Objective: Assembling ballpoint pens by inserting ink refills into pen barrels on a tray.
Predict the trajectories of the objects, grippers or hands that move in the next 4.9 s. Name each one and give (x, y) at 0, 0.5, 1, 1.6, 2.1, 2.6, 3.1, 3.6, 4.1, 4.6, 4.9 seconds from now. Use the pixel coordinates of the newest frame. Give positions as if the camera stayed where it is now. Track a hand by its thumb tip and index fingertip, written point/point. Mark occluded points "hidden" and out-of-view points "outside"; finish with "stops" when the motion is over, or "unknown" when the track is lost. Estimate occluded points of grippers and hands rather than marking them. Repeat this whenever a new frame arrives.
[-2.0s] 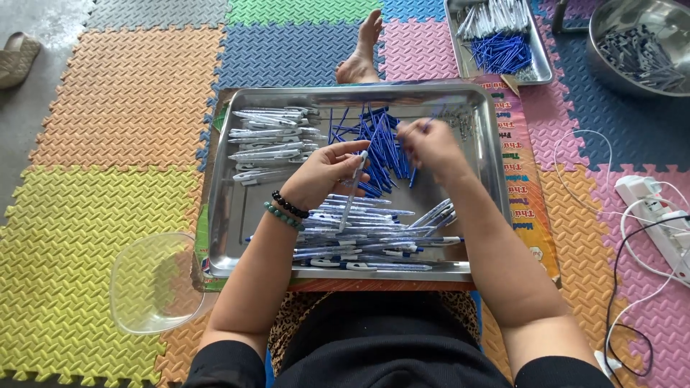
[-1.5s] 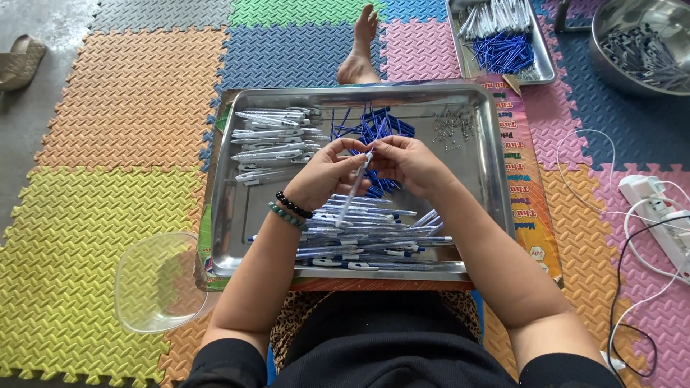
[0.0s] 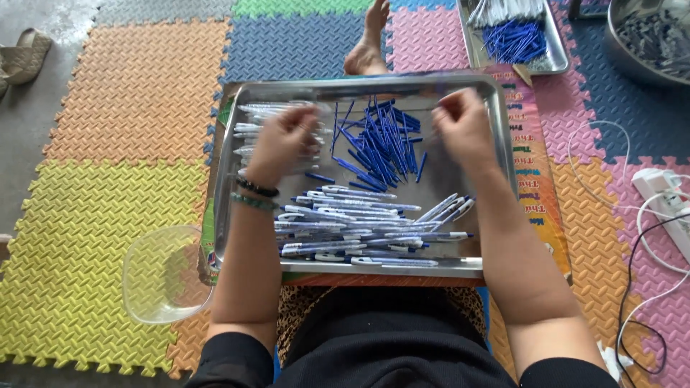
clear pen barrel with white clip: hidden hidden hidden hidden hidden hidden hidden (360, 194) (373, 152) (365, 148) (367, 159)
blue ink refill: (444, 102) (457, 93) hidden hidden hidden hidden hidden hidden hidden hidden hidden
blue ink refill: hidden hidden hidden hidden hidden (389, 122) (385, 111) (453, 75) (405, 102) (412, 115) (406, 126)
short blue pen plunger: (319, 177) (319, 177) (319, 177) (319, 177) (319, 177) (325, 177) (332, 172) hidden hidden hidden hidden
left hand: (315, 117)/(316, 110) (310, 137)/(316, 129) (309, 165)/(313, 158) (336, 146)/(333, 129) (312, 151)/(313, 132) (325, 197)/(320, 191) (322, 172)/(325, 170) (337, 196)/(333, 189) (364, 129)/(359, 118) (354, 127)/(360, 113) (354, 133)/(364, 120)
right hand: (436, 112)/(441, 104) (457, 105)/(464, 101) (384, 149)/(382, 144) (381, 152)/(377, 147) (360, 185)/(357, 180) (381, 134)/(383, 138) (387, 133)/(388, 130) (435, 104)/(436, 100) (383, 130)/(387, 130) (381, 134)/(386, 130) (373, 148)/(380, 142)

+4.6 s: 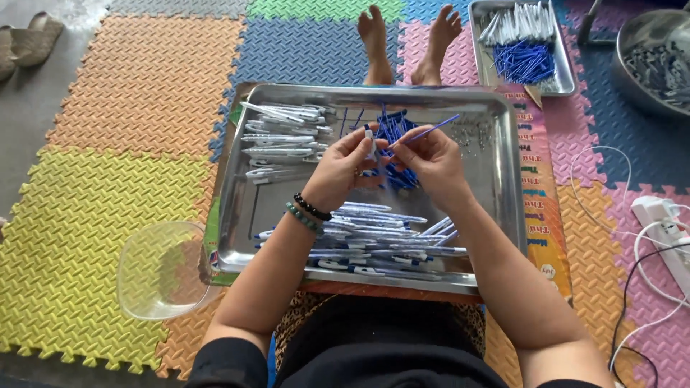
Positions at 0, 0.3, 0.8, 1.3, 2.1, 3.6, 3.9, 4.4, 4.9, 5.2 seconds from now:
clear pen barrel with white clip: (378, 160) (380, 170) (381, 168) (378, 175) (382, 195) (357, 160) (300, 145) (292, 161) hidden hidden
blue ink refill: (428, 130) (421, 141) (421, 149) (426, 149) hidden hidden hidden hidden hidden hidden
blue ink refill: hidden hidden hidden hidden hidden (396, 147) (470, 109) (500, 108) (513, 99) (487, 133)
left hand: (369, 138)/(376, 124) (368, 144)/(379, 132) (371, 144)/(378, 132) (369, 145)/(376, 136) (389, 165)/(395, 163) (365, 147)/(376, 143) (295, 116)/(273, 76) (294, 165)/(299, 158) (327, 201)/(328, 196) (325, 205)/(326, 202)
right hand: (396, 147)/(401, 143) (387, 160)/(394, 155) (384, 160)/(397, 154) (388, 152)/(388, 149) (405, 136)/(401, 142) (410, 135)/(397, 138) (463, 106)/(460, 104) (491, 109)/(491, 113) (510, 94)/(502, 101) (514, 98)/(496, 119)

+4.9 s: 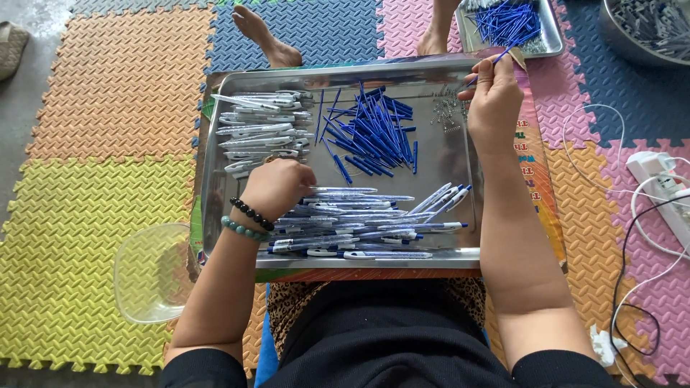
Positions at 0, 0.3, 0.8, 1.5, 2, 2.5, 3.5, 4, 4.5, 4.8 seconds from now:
clear pen barrel with white clip: hidden (338, 193) (342, 170) (343, 139) (350, 149) (356, 150) (355, 152) (354, 156) (366, 175) (361, 186)
blue ink refill: (488, 66) (458, 108) hidden hidden (529, 180) (395, 111) (386, 137) hidden hidden hidden
short blue pen plunger: hidden hidden hidden hidden hidden hidden hidden hidden (381, 128) (415, 109)
left hand: (308, 193)/(310, 188) (307, 197)/(308, 194) (329, 169)/(333, 156) (334, 121)/(336, 105) (347, 145)/(345, 107) (357, 157)/(348, 113) (359, 155)/(346, 114) (361, 158)/(352, 119) (371, 179)/(375, 140) (365, 186)/(372, 145)
right hand: (485, 61)/(478, 70) (482, 67)/(466, 92) (476, 215)/(456, 258) (426, 205)/(415, 253) (444, 179)/(431, 233) (363, 131)/(368, 127) (358, 138)/(359, 133) (382, 145)/(400, 103) (387, 111)/(385, 122) (431, 85)/(422, 91)

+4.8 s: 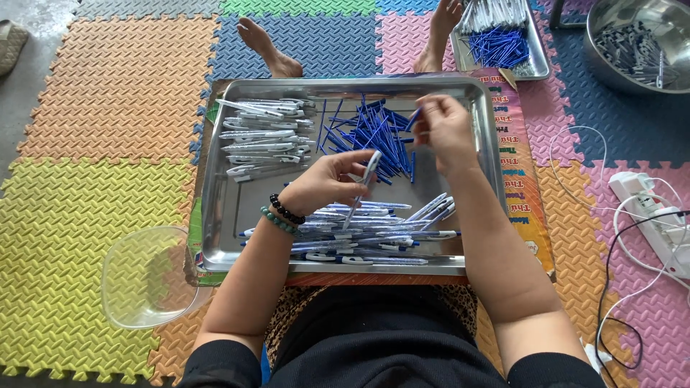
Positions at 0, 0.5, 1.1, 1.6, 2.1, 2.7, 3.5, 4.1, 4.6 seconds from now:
clear pen barrel with white clip: (361, 189) (351, 164) (328, 164) (306, 156) (266, 162) (261, 171) (252, 186) stops
clear pen barrel with white clip: hidden hidden hidden (328, 189) (328, 189) (330, 191) (348, 158) stops
blue ink refill: hidden hidden (374, 137) (396, 121) (479, 85) (487, 83) (393, 124) (387, 134) (371, 168)
left hand: (364, 190)/(371, 151) (350, 150)/(359, 138) (338, 148)/(354, 137) (312, 137)/(312, 110) (267, 167)/(273, 165) (306, 199)/(309, 186) (340, 138)/(348, 123) (342, 142)/(350, 125) (340, 141)/(347, 130)
right hand: (428, 96)/(420, 102) (367, 134)/(357, 152) (383, 128)/(372, 132) (416, 113)/(407, 118) (474, 80)/(475, 84) (488, 76)/(485, 81) (363, 138)/(369, 133) (353, 147)/(362, 141) (351, 151)/(350, 153)

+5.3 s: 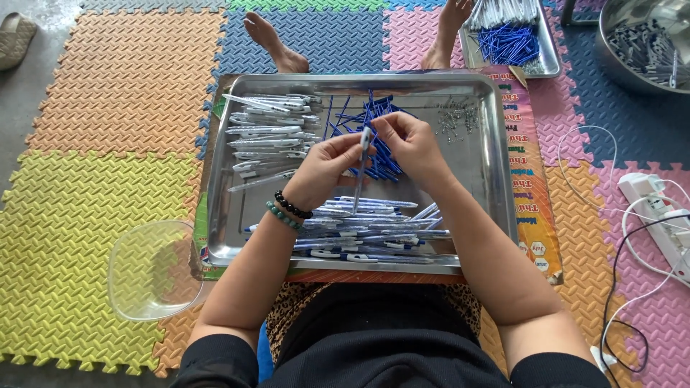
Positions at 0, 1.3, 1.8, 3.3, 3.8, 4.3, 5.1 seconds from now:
clear pen barrel with white clip: (361, 168) (343, 150) (353, 157) (354, 157) (351, 161) (362, 177) (357, 179)
blue ink refill: hidden hidden (394, 130) (386, 156) (382, 174) (413, 129) (409, 133)
left hand: (358, 147)/(367, 135) (335, 131)/(341, 117) (344, 138)/(352, 123) (347, 137)/(351, 123) (345, 137)/(349, 128) (361, 154)/(370, 143) (359, 157)/(368, 144)
right hand: (377, 120)/(373, 126) (367, 162)/(370, 164) (356, 147)/(360, 139) (355, 148)/(359, 146) (358, 152)/(355, 156) (374, 125)/(376, 137) (373, 128)/(373, 135)

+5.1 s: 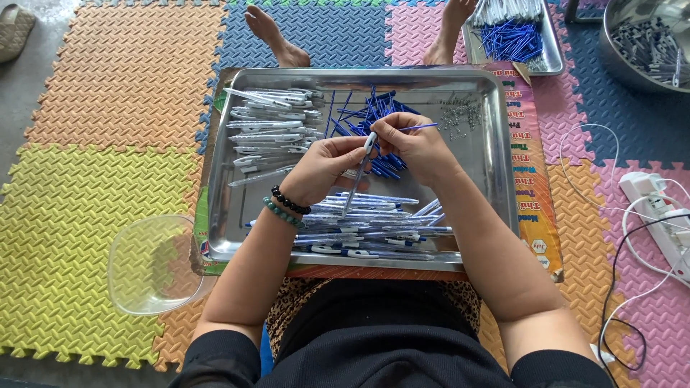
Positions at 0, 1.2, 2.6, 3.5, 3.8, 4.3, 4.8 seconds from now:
clear pen barrel with white clip: (359, 175) (352, 180) (325, 153) (259, 152) (281, 155) (291, 161) (276, 169)
blue ink refill: hidden hidden hidden (446, 95) (454, 92) (459, 181) (467, 189)
left hand: (361, 152)/(370, 140) (358, 153)/(368, 136) (342, 148)/(349, 144) (259, 144)/(274, 156) (274, 167)/(282, 174) (330, 217)/(320, 184) (357, 228)/(347, 184)
right hand: (376, 123)/(376, 130) (385, 119)/(398, 134) (364, 146)/(354, 142) (438, 91)/(434, 92) (442, 96)/(435, 95) (458, 191)/(458, 186) (474, 203)/(467, 185)

